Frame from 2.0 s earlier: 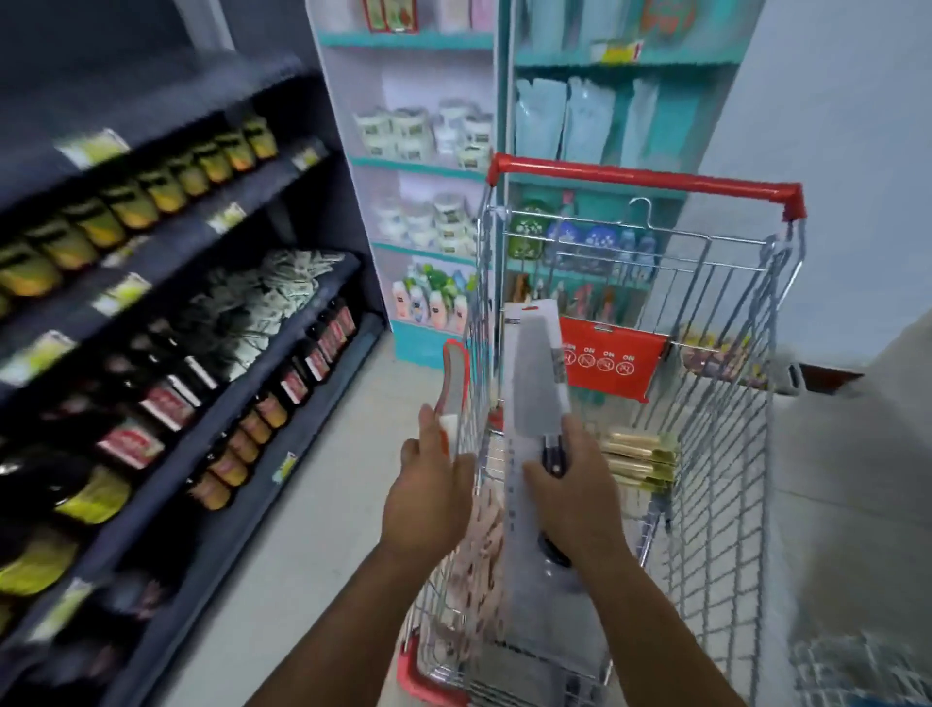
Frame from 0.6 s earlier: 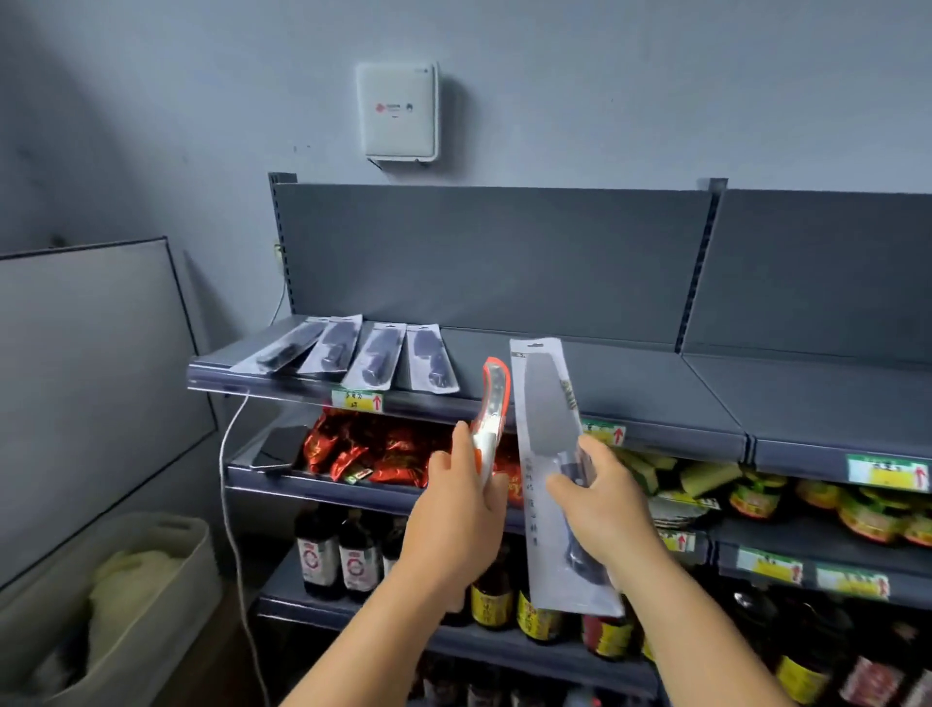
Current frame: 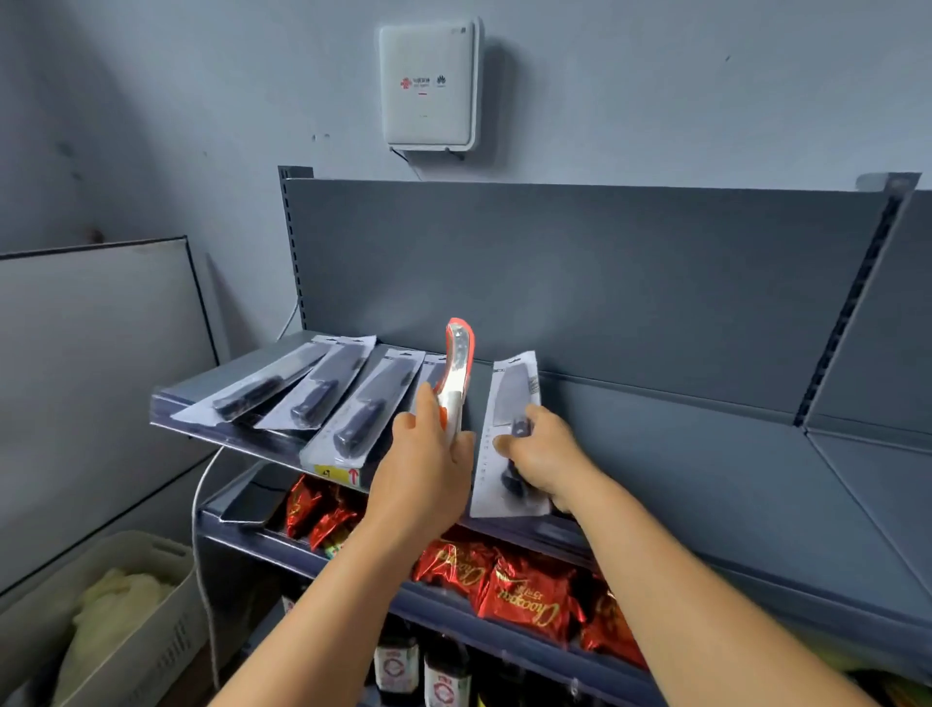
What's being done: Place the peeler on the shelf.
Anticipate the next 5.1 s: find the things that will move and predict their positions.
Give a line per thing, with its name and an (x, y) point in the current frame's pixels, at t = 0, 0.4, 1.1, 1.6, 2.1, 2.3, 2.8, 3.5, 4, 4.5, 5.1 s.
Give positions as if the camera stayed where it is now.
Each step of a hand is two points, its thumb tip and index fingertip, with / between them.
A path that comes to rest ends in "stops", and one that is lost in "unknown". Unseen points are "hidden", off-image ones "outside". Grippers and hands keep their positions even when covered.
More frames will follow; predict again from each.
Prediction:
packaged black-handled kitchen knife: (510, 434) (521, 379) (521, 379) (521, 379) (521, 379) hidden hidden hidden hidden hidden hidden
pair of orange peelers with steel blades: (456, 379) (514, 371) (642, 444) (636, 454) (630, 469) (630, 469) hidden hidden hidden hidden hidden
left hand: (461, 424)/(430, 377) (524, 408)/(498, 357) (653, 483)/(623, 441) (671, 482)/(633, 424) outside/(846, 656) outside unknown
right hand: (492, 442)/(509, 435) (534, 404)/(509, 409) (662, 441)/(653, 448) (669, 446)/(683, 434) outside outside unknown

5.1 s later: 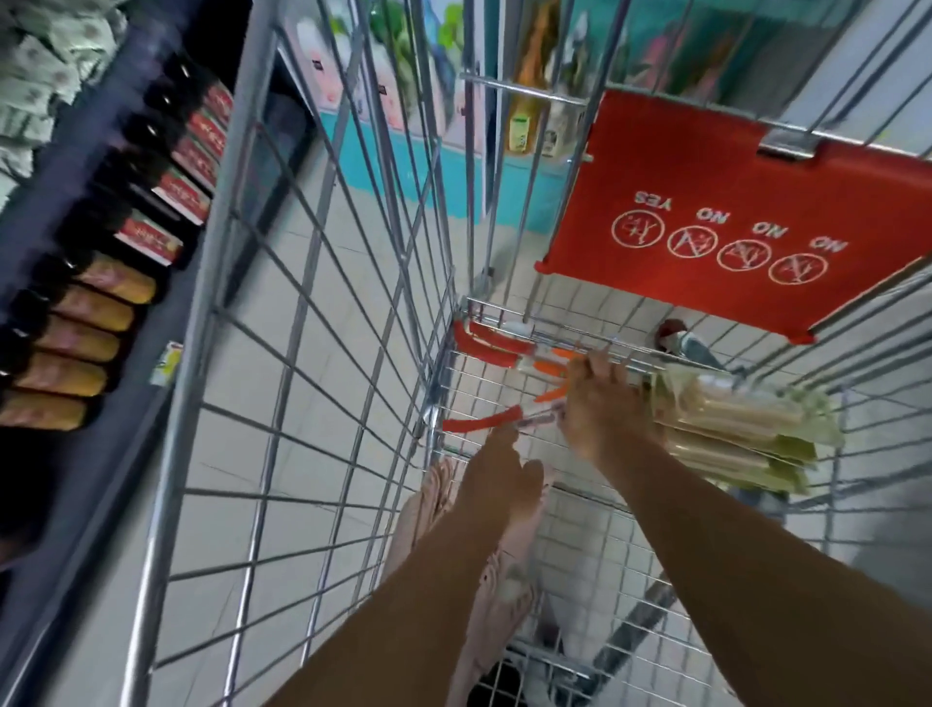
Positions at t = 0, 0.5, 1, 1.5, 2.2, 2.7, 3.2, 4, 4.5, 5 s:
orange peelers with red blade covers: (521, 415) (510, 424) (512, 407) (557, 345) (473, 406) (473, 405) (458, 456) hidden hidden hidden
orange peelers with red blade covers: (521, 353) (521, 353) (521, 353) (521, 353) (533, 359) (528, 366) (568, 405) hidden hidden hidden
left hand: (537, 456)/(523, 422) (513, 453)/(527, 439) (528, 449)/(522, 425) (569, 434)/(574, 446) (498, 432)/(485, 427) (491, 417)/(482, 429) (496, 470)/(470, 478) unknown
right hand: (562, 410)/(572, 363) (544, 420)/(541, 397) (555, 397)/(542, 365) (548, 381)/(549, 376) (551, 400)/(558, 337) (555, 391)/(559, 362) (560, 450)/(583, 425) unknown

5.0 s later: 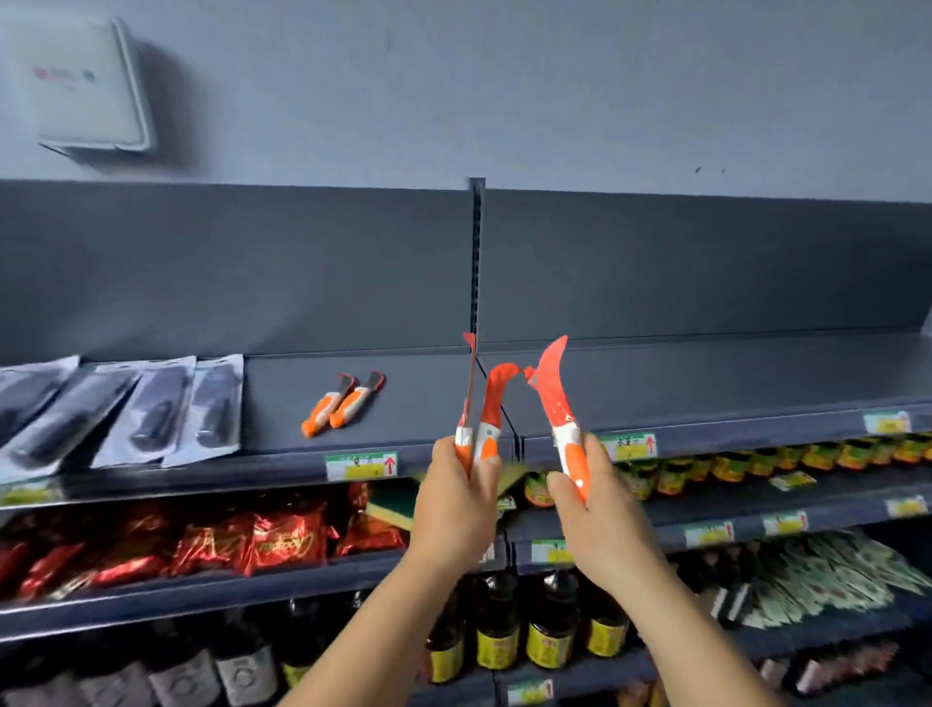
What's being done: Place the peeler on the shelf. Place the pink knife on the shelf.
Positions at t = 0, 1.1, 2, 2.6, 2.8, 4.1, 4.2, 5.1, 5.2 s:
orange peelers with red blade covers: (479, 431) (396, 384) (398, 395) stops
orange peelers with red blade covers: (564, 424) (436, 378) (445, 387) stops
left hand: (492, 444)/(478, 461) (416, 397)/(397, 376) (503, 521)/(504, 480) outside outside outside outside outside outside
right hand: (555, 465)/(579, 424) (424, 401)/(439, 374) (523, 524)/(545, 488) outside outside outside outside outside outside

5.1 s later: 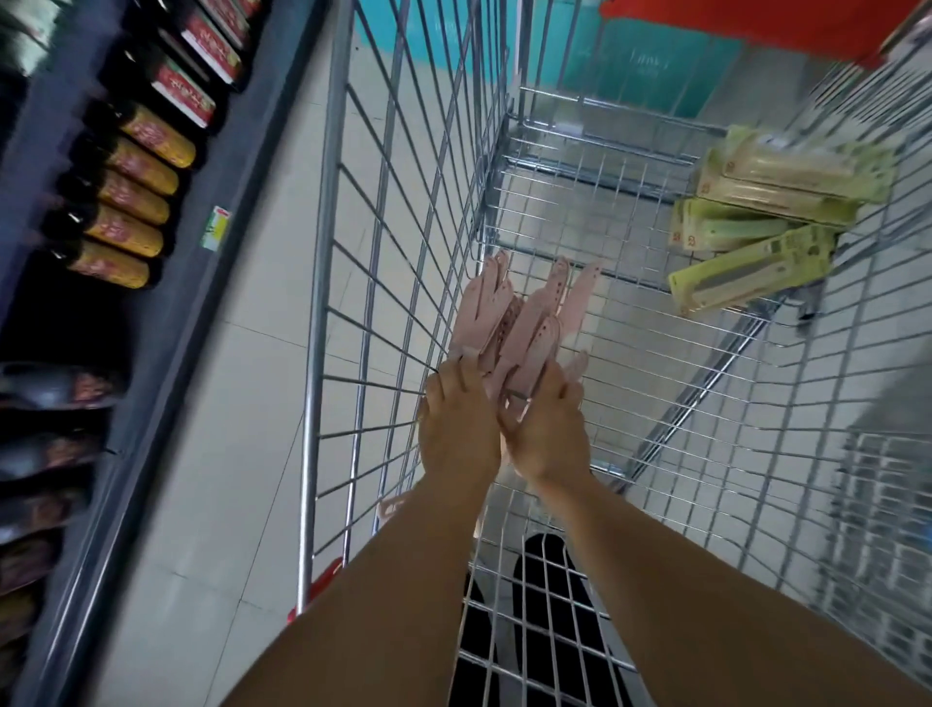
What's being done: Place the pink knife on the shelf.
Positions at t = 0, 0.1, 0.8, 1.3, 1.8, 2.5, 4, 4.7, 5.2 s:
pink sheathed paring knives: (469, 354) (471, 353) (483, 342) (476, 365) (476, 382) hidden hidden hidden hidden
pink sheathed paring knives: (532, 372) (536, 371) (562, 368) (578, 357) (570, 369) hidden hidden hidden hidden
left hand: (490, 400)/(465, 347) (499, 400)/(465, 350) (495, 396)/(467, 368) (464, 501)/(447, 464) (493, 459)/(472, 425) unknown
right hand: (497, 396)/(542, 363) (525, 410)/(555, 357) (568, 405)/(583, 366) (583, 395)/(579, 384) (564, 409)/(557, 404) unknown

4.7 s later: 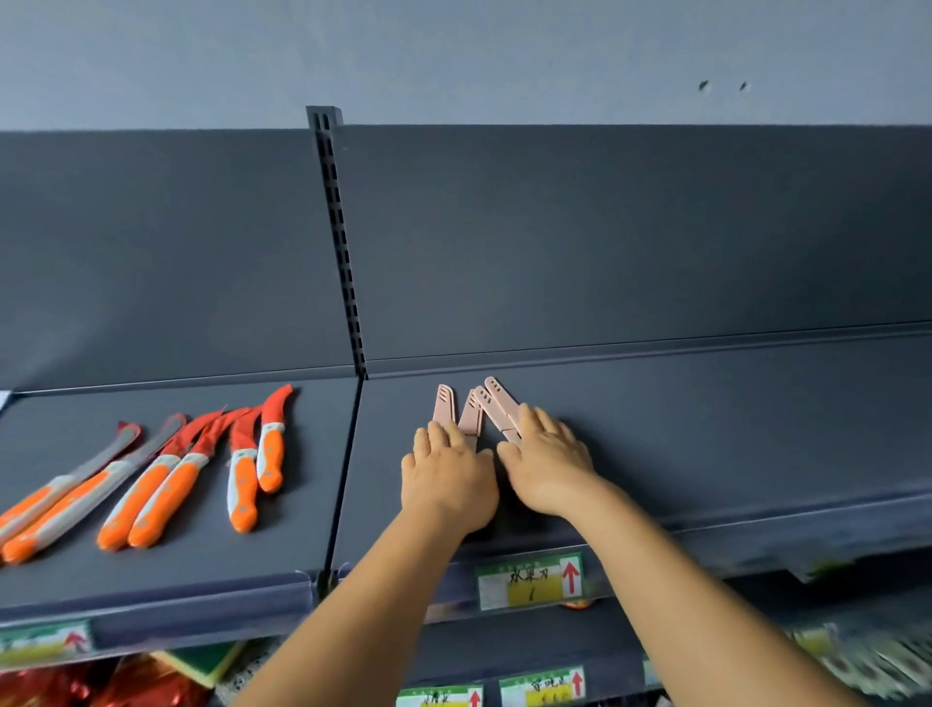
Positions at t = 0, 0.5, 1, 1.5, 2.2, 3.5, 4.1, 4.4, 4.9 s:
pink sheathed paring knives: (505, 415) (517, 436) stops
left hand: (481, 442)/(445, 417) (539, 678)/(531, 591) outside unknown
right hand: (502, 436)/(522, 401) (582, 638)/(615, 566) outside unknown

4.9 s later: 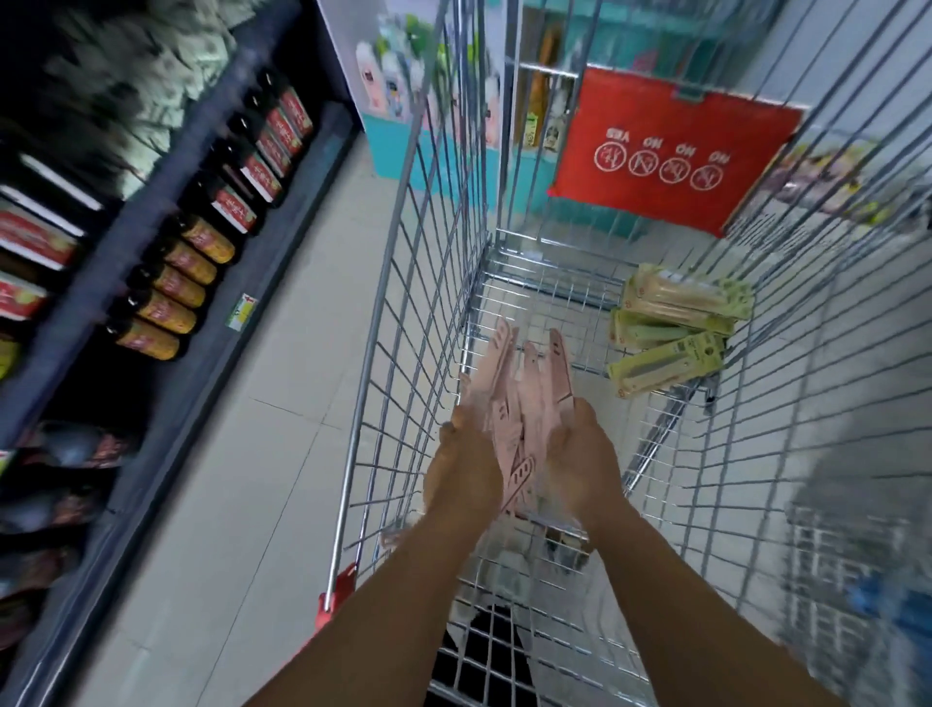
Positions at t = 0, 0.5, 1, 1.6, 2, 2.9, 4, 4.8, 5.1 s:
pink sheathed paring knives: (488, 382) outside hidden hidden hidden hidden hidden hidden hidden
pink sheathed paring knives: (559, 385) outside hidden hidden hidden hidden hidden hidden hidden
left hand: (478, 447)/(466, 414) (99, 154)/(79, 93) unknown
right hand: (562, 424)/(553, 412) (275, 110)/(284, 5) unknown

